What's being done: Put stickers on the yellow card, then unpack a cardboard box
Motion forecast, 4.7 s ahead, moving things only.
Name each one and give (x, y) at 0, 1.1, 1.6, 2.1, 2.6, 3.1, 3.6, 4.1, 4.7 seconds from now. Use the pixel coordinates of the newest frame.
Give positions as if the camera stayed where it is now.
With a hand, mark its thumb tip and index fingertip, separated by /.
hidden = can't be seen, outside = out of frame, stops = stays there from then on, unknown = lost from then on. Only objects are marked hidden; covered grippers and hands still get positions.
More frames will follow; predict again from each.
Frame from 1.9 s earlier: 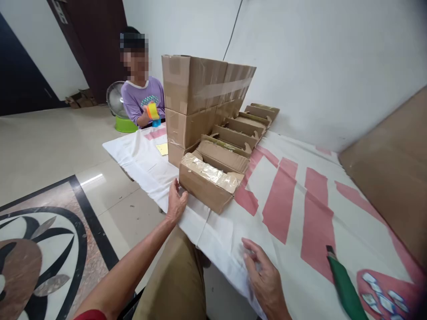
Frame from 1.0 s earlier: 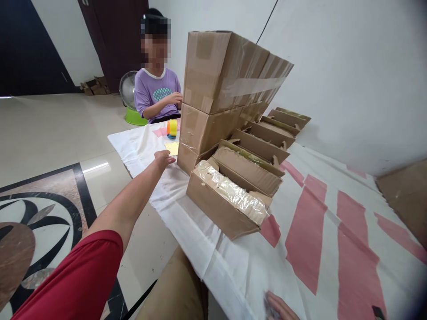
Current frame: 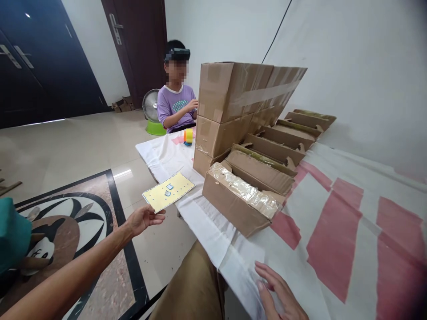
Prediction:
yellow card: (168, 191) (195, 254) outside outside outside outside outside outside outside
left hand: (155, 209)/(162, 201) (171, 263)/(178, 258) outside/(279, 310) outside outside outside outside outside outside
right hand: (255, 275)/(248, 264) (227, 256)/(225, 248) outside outside outside outside outside outside outside

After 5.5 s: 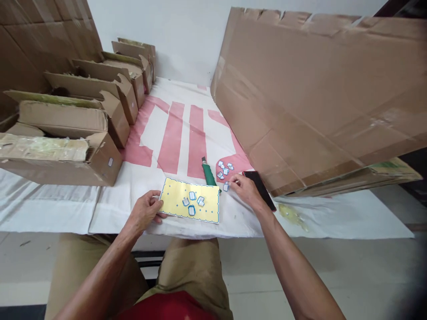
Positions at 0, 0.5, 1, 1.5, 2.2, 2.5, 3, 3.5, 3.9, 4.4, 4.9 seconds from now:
small blue-edged sticker: (226, 187) (207, 207) stops
small blue-edged sticker: (221, 176) (221, 176) (220, 174) (175, 192) (179, 190) stops
small blue-edged sticker: hidden hidden hidden hidden hidden (220, 164) (222, 166) (190, 192) (175, 197) stops
small blue-edged sticker: hidden hidden hidden hidden hidden (222, 170) (222, 170) (222, 170) (222, 170) (223, 169) (213, 182)
right hand: (230, 182)/(229, 185) (216, 194)/(211, 194) (224, 177)/(219, 177) (183, 195)/(180, 196) (188, 195)/(186, 197) (193, 190)/(188, 193) (217, 160)/(219, 157) (193, 187)/(191, 189) (192, 182)/(187, 184) (224, 169)/(219, 169) (215, 179)/(211, 178)

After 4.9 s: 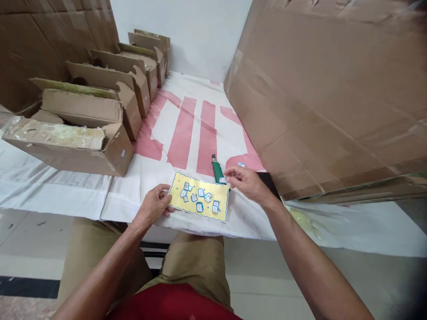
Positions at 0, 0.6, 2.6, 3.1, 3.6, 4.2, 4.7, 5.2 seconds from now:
small blue-edged sticker: (223, 180) (215, 194) (215, 194) (215, 194) (215, 194) (215, 194) hidden hidden
left hand: (171, 198)/(171, 190) (172, 198)/(171, 190) (141, 196)/(145, 185) outside (29, 168)/outside (20, 160)/outside outside outside
right hand: (225, 177)/(221, 176) (235, 176)/(231, 176) (226, 186)/(225, 182) unknown

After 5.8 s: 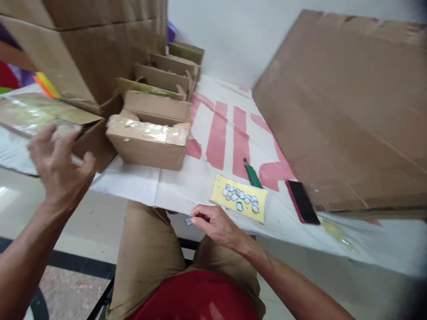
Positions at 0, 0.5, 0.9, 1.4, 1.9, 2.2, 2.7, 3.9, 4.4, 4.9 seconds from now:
yellow card: (239, 198) (239, 198) (240, 198) (245, 202) (248, 206) (241, 206) (242, 206) (230, 202) (189, 211) outside
small blue-edged sticker: (240, 206) (240, 206) (240, 206) (245, 211) (249, 216) (244, 216) (244, 215) (234, 211) (191, 223) (28, 229)
small blue-edged sticker: hidden hidden hidden (270, 179) (270, 179) (270, 181) (278, 200) (260, 213) (223, 214) (68, 193)
small blue-edged sticker: (189, 221) (252, 214) (253, 214) (255, 214) (260, 218) hidden hidden hidden hidden hidden
left hand: (95, 154)/(86, 127) (210, 201)/(207, 190) (217, 198)/(210, 187) (233, 200)/(223, 196) (239, 208)/(229, 203) (230, 210)/(222, 206) (232, 209)/(223, 206) (221, 210)/(218, 206) (163, 230)/(171, 225) outside
right hand: (193, 219)/(193, 225) (257, 212)/(253, 216) (254, 212)/(248, 213) (270, 204)/(264, 202) (276, 205)/(276, 214) (272, 188)/(265, 183) (277, 197)/(273, 203) (272, 206)/(260, 203) (247, 195)/(240, 192) (142, 173)/(134, 157)

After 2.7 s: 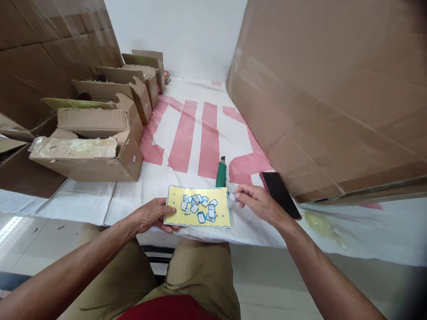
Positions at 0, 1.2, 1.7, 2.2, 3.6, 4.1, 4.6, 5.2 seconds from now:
yellow card: (198, 207) (182, 206) (102, 228) outside (2, 149) (28, 141) (21, 151) (21, 151)
taped cardboard box: (25, 167) (25, 167) (25, 167) (25, 167) (61, 189) (63, 190) (51, 194) (178, 190)
small blue-edged sticker: (201, 217) (188, 215) (120, 235) outside hidden hidden hidden hidden
small blue-edged sticker: (232, 196) (206, 214) (127, 226) outside hidden hidden hidden hidden
left hand: (180, 214)/(181, 210) (165, 217)/(173, 212) (59, 256)/(90, 246) outside outside/(7, 155) (29, 136)/(41, 139) outside (107, 192)/(116, 177)
right hand: (235, 192)/(233, 199) (226, 203)/(222, 200) (192, 196)/(196, 192) (51, 193)/(46, 177) (63, 200)/(15, 169) (69, 201)/(17, 168) (59, 212)/(36, 171) (192, 207)/(175, 171)

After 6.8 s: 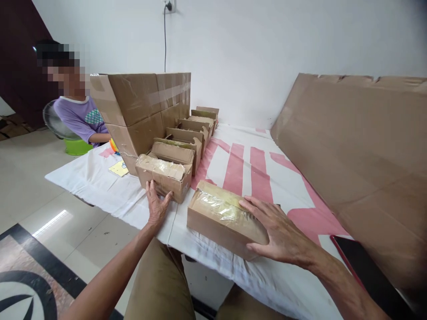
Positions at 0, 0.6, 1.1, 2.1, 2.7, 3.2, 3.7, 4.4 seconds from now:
taped cardboard box: (225, 219) (226, 224) (237, 230) (241, 231) (233, 229) (237, 230) (237, 229) (245, 231)
green utility knife: (278, 222) (278, 222) (278, 222) (297, 224) (223, 211) (229, 214) (343, 243) (316, 273)
left hand: (171, 192)/(154, 179) (177, 200)/(173, 187) (205, 215)/(206, 203) (204, 215)/(200, 185) (202, 219)/(196, 186) (202, 219)/(200, 190) (201, 217)/(201, 194) (203, 227)/(196, 205)
right hand: (251, 238)/(238, 202) (252, 248)/(237, 207) (361, 273)/(351, 267) (296, 229)/(283, 217) (237, 217)/(235, 218) (243, 218)/(245, 224) (341, 242)/(339, 233) (298, 236)/(289, 218)

